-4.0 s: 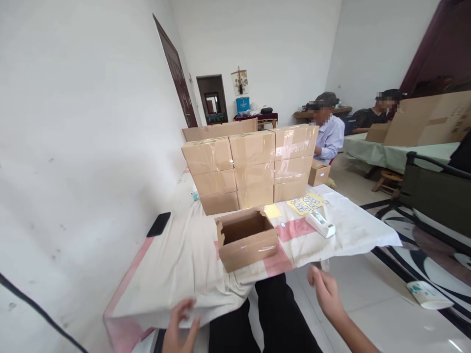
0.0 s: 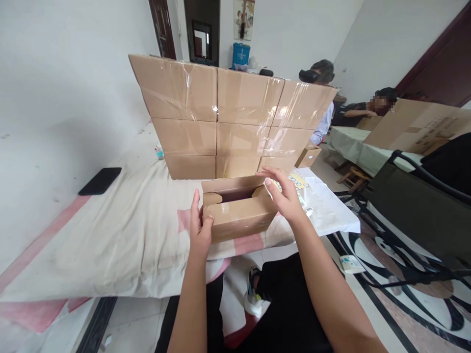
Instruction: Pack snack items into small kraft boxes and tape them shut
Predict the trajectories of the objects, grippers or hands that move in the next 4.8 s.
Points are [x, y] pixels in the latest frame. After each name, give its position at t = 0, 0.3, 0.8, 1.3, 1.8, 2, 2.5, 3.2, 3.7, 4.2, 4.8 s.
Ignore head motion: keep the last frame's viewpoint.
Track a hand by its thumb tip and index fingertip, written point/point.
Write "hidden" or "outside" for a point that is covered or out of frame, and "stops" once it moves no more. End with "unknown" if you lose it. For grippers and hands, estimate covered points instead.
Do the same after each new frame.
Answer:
left hand: [210, 212]/[197, 191] [210, 214]/[205, 193] [212, 214]/[215, 195] [213, 214]/[216, 198] [215, 216]/[215, 200] [216, 217]/[215, 201] [217, 216]/[216, 203] [214, 217]/[210, 211] [215, 217]/[212, 205] [215, 217]/[217, 203] [215, 217]/[216, 205]
right hand: [265, 179]/[259, 167] [254, 188]/[249, 175] [250, 206]/[247, 214] [247, 208]/[247, 215] [255, 206]/[245, 205] stops

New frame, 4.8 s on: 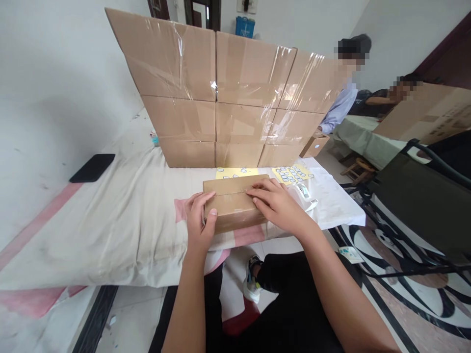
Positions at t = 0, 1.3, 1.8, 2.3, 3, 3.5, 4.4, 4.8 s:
small kraft box: [235, 203] [251, 203] [250, 206] [249, 210] stops
left hand: [214, 209]/[215, 195] [242, 185]/[245, 174] [252, 182]/[251, 187] [250, 189]/[250, 192] [250, 194]/[249, 196] [250, 191]/[250, 194] [253, 193]/[248, 199] [248, 188]/[245, 192]
right hand: [257, 198]/[244, 194] [264, 203]/[265, 172] [270, 194]/[279, 190] [270, 198]/[279, 201] [270, 194]/[278, 198] [270, 193]/[279, 198] [270, 187]/[272, 192] [270, 187]/[272, 192]

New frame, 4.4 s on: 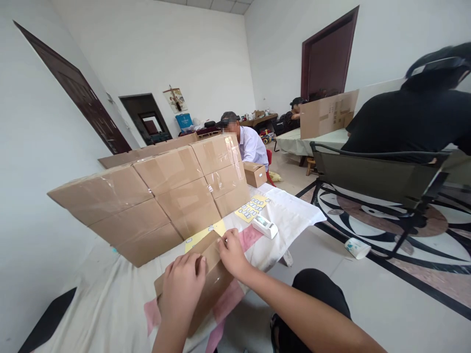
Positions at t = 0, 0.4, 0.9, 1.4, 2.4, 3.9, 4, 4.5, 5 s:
left hand: [199, 258]/[201, 264] [194, 256]/[198, 259] [196, 255]/[197, 258] [200, 256]/[200, 262] [177, 252]/[178, 250] [211, 277]/[209, 265] [210, 277]/[209, 264] [210, 277]/[209, 266] [195, 274]/[193, 262]
right hand: [220, 239]/[222, 244] [220, 239]/[221, 244] [217, 239]/[221, 243] [220, 240]/[218, 243] [219, 240]/[221, 244] [202, 261]/[206, 240] [199, 265]/[206, 242] [196, 259]/[205, 241] [202, 249]/[204, 238]

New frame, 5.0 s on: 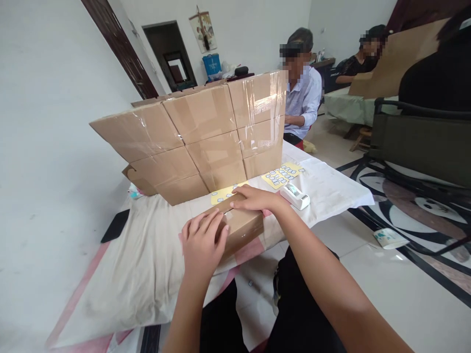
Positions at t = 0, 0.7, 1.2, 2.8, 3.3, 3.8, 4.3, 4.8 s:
small kraft box: [229, 228] [224, 230] [223, 233] [317, 153] [296, 141] [282, 141] hidden hidden
left hand: [224, 225]/[223, 215] [190, 236]/[186, 225] [191, 258]/[191, 251] unknown
right hand: [231, 205]/[232, 195] [251, 224]/[235, 193] [261, 242]/[253, 192] [317, 166]/[358, 147] [287, 148]/[312, 130] [262, 167]/[268, 160] [139, 207]/[140, 201] [150, 193]/[161, 182]

